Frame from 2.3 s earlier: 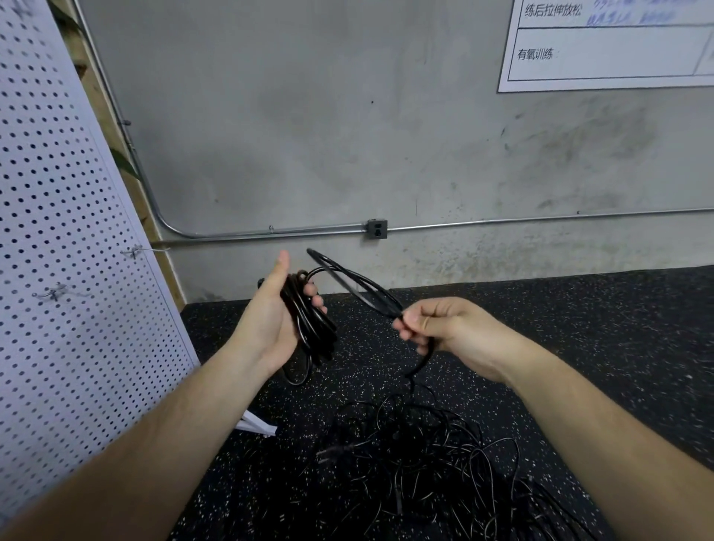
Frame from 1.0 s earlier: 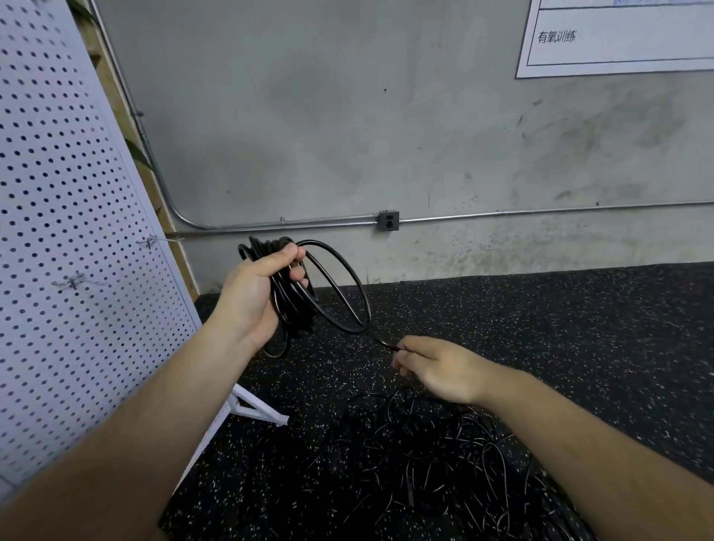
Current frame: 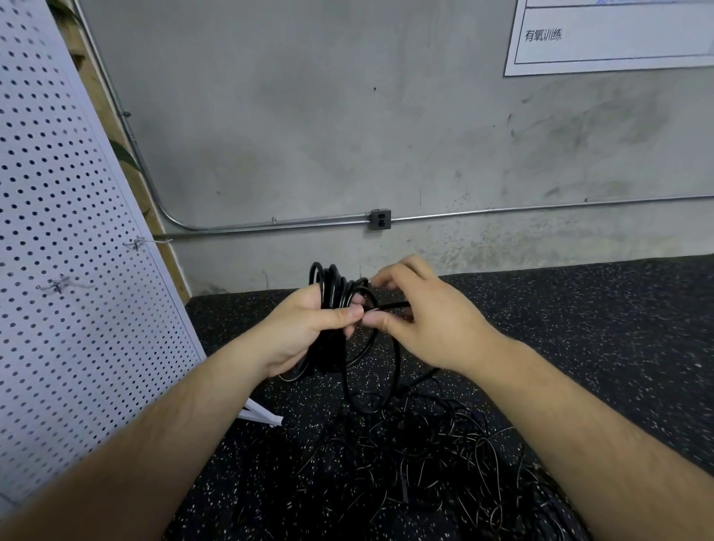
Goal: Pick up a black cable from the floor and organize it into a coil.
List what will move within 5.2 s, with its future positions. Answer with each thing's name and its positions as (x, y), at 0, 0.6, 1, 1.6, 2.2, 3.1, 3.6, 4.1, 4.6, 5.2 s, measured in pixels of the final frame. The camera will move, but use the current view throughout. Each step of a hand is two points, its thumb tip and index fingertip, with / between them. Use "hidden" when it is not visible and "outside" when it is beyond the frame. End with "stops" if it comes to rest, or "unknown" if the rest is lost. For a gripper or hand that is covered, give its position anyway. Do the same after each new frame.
black power cable: (337, 326) (333, 320) (317, 308) (313, 293) (348, 319) (370, 314) (355, 315) (390, 318) (385, 319) (380, 311)
left hand: (360, 313)/(363, 304) (349, 294)/(350, 290) (328, 283)/(319, 283) (343, 299)/(331, 288) (360, 300)/(357, 295) (368, 283)/(367, 302) (341, 302)/(339, 308) (393, 339)/(384, 288) (404, 367)/(378, 296) (398, 345)/(371, 286)
right hand: (360, 319)/(372, 283) (390, 305)/(392, 307) (420, 318)/(441, 325) (375, 305)/(391, 311) (408, 255)/(403, 258) (372, 294)/(363, 295) (320, 281)/(357, 285) (358, 283)/(371, 289) (339, 287)/(353, 302) (342, 285)/(353, 288)

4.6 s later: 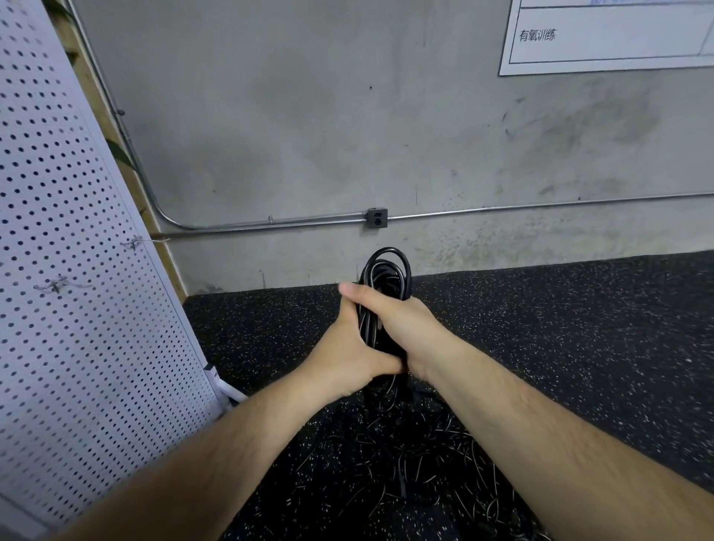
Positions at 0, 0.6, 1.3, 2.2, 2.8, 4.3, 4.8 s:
black power cable: (384, 317) (379, 309) (345, 357) (361, 307) (339, 323) (304, 341) (299, 336)
left hand: (402, 364)/(377, 295) (397, 342)/(369, 284) (342, 358)/(342, 320) (338, 299)/(349, 288) (305, 320)/(327, 313) (285, 324)/(293, 313) (299, 293)/(291, 284)
right hand: (339, 286)/(352, 300) (341, 284)/(351, 287) (342, 349)/(332, 328) (377, 300)/(378, 280) (365, 317)/(355, 310) (286, 340)/(279, 324) (290, 316)/(287, 320)

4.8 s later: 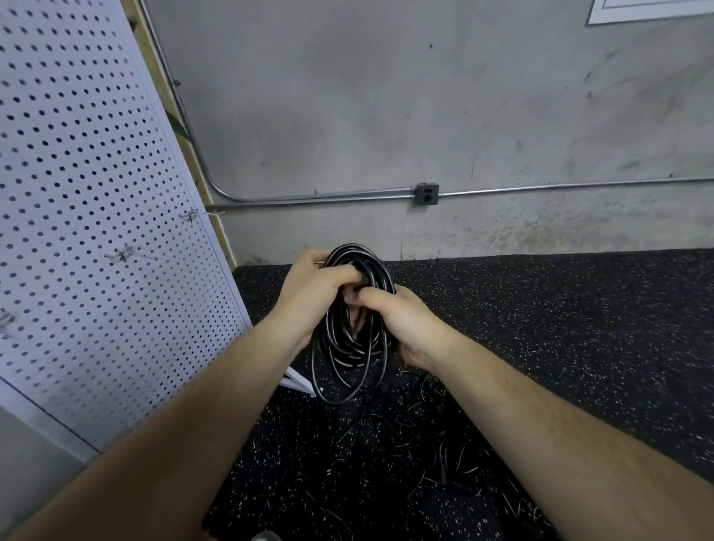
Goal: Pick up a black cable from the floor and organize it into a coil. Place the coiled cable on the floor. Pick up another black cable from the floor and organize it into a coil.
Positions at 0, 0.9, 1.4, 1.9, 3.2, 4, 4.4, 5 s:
black power cable: (353, 319) (313, 312) (291, 399) (276, 439) (286, 405) (286, 405) hidden hidden
black power cable: hidden hidden (315, 474) (315, 474) (331, 445) (421, 257) (457, 268) (403, 288)
left hand: (356, 275)/(347, 264) (288, 285)/(300, 296) (279, 398)/(283, 398) (259, 439)/(253, 438) (325, 455)/(313, 469) (394, 221)/(400, 235) (367, 206)/(384, 230) (377, 230)/(385, 251)
right hand: (347, 299)/(343, 303) (323, 296)/(323, 298) (300, 388)/(300, 390) (296, 420)/(288, 405) (344, 461)/(343, 449) (428, 246)/(436, 249) (500, 240)/(496, 253) (417, 306)/(423, 276)

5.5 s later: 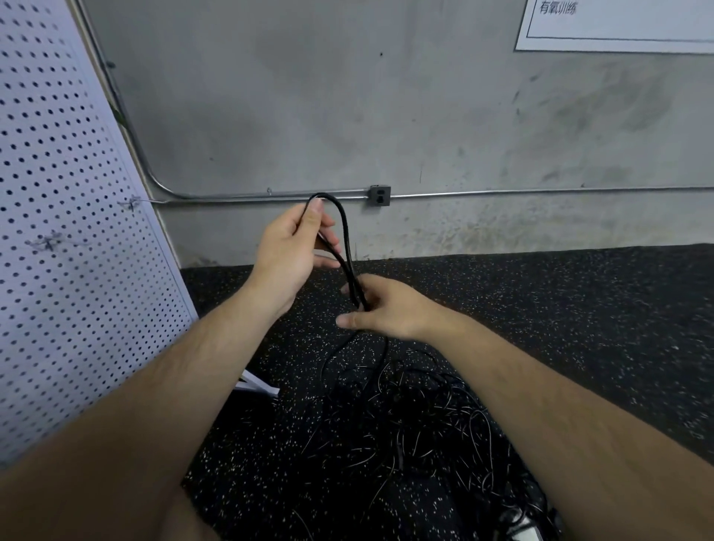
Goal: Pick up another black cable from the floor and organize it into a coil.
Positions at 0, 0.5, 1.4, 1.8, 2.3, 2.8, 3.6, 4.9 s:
black power cable: (348, 265) (417, 230) (386, 237) (377, 235) (371, 243) (339, 237) (318, 238) (396, 266)
left hand: (315, 201)/(331, 222) (389, 269)/(392, 262) (349, 232)/(370, 248) (370, 264)/(374, 281) (380, 274)/(389, 287) (350, 250)/(365, 262) (307, 244)/(305, 245) (359, 257)/(353, 287)
right hand: (339, 319)/(343, 300) (398, 210)/(382, 223) (402, 223)/(388, 236) (392, 208)/(395, 215) (388, 208)/(378, 217) (360, 320)/(352, 319) (402, 276)/(394, 294) (431, 252)/(448, 266)

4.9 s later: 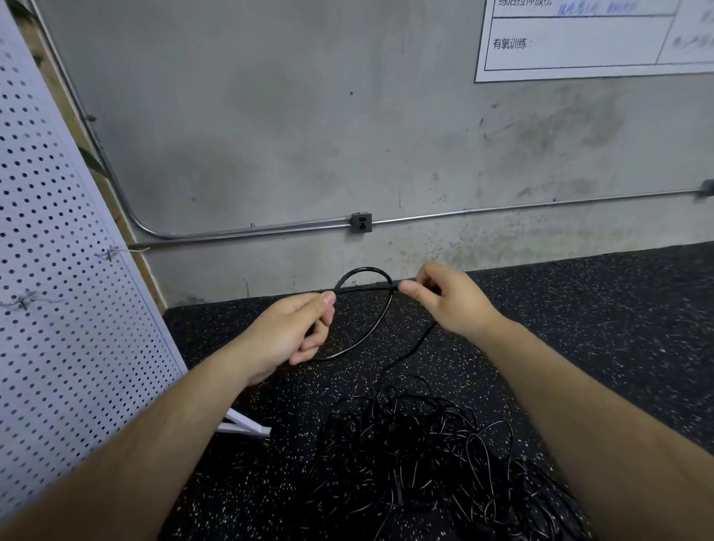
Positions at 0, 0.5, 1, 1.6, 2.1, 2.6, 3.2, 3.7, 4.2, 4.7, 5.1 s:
black power cable: (363, 303) (324, 267) (329, 270) (331, 260) (334, 279) (298, 249) (304, 255) (334, 278) (331, 288) (314, 274) (339, 283)
left hand: (331, 294)/(327, 324) (294, 273)/(306, 291) (320, 313)/(323, 315) (329, 300)/(340, 306) (347, 315)/(360, 306) (316, 278)/(330, 281) (316, 282)/(319, 292) (330, 293)/(339, 311) (305, 260)/(303, 293) (299, 263)/(303, 300) (346, 316)/(357, 309)
right hand: (401, 284)/(420, 295) (403, 276)/(396, 295) (382, 254)/(368, 255) (376, 234)/(363, 231) (367, 242)/(354, 240) (335, 372)/(321, 358) (323, 341)/(332, 355) (327, 322)/(331, 331) (363, 279)/(381, 285) (379, 285)/(371, 298) (372, 255)/(365, 271)

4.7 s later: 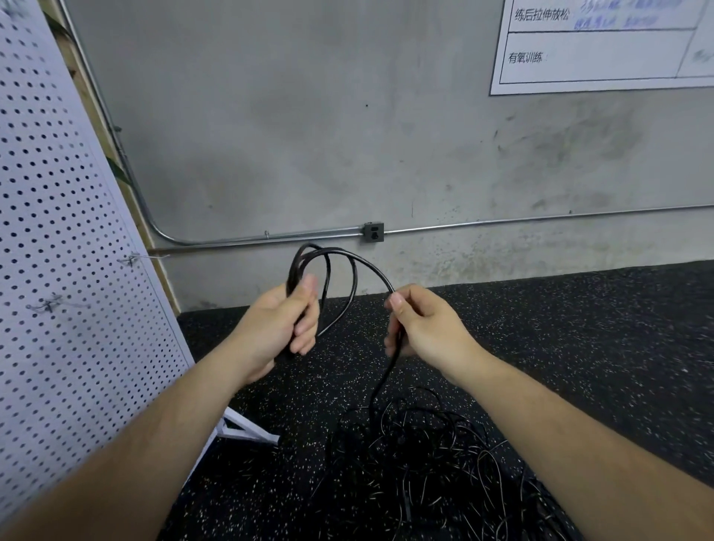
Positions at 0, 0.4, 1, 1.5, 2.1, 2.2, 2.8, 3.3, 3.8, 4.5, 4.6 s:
black power cable: (330, 286) (354, 295) (293, 258) (261, 258) (359, 325) (361, 325) (351, 357) (359, 360) (361, 366) (226, 269) (226, 270)
left hand: (316, 275)/(318, 311) (361, 328)/(371, 321) (307, 264)/(323, 265) (287, 277)/(290, 262) (357, 301)/(340, 332) (351, 298)/(331, 329) (335, 327)/(295, 345) (349, 312)/(365, 359) (363, 305)/(352, 333) (153, 222)/(171, 250) (157, 224)/(177, 252)
right hand: (394, 298)/(386, 310) (387, 268)/(380, 284) (344, 407)/(336, 416) (329, 394)/(337, 387) (357, 301)/(388, 293) (380, 292)/(407, 287) (372, 351)/(384, 363) (368, 310)/(386, 313) (367, 314)/(376, 309) (365, 385)/(372, 420) (369, 382)/(375, 411)

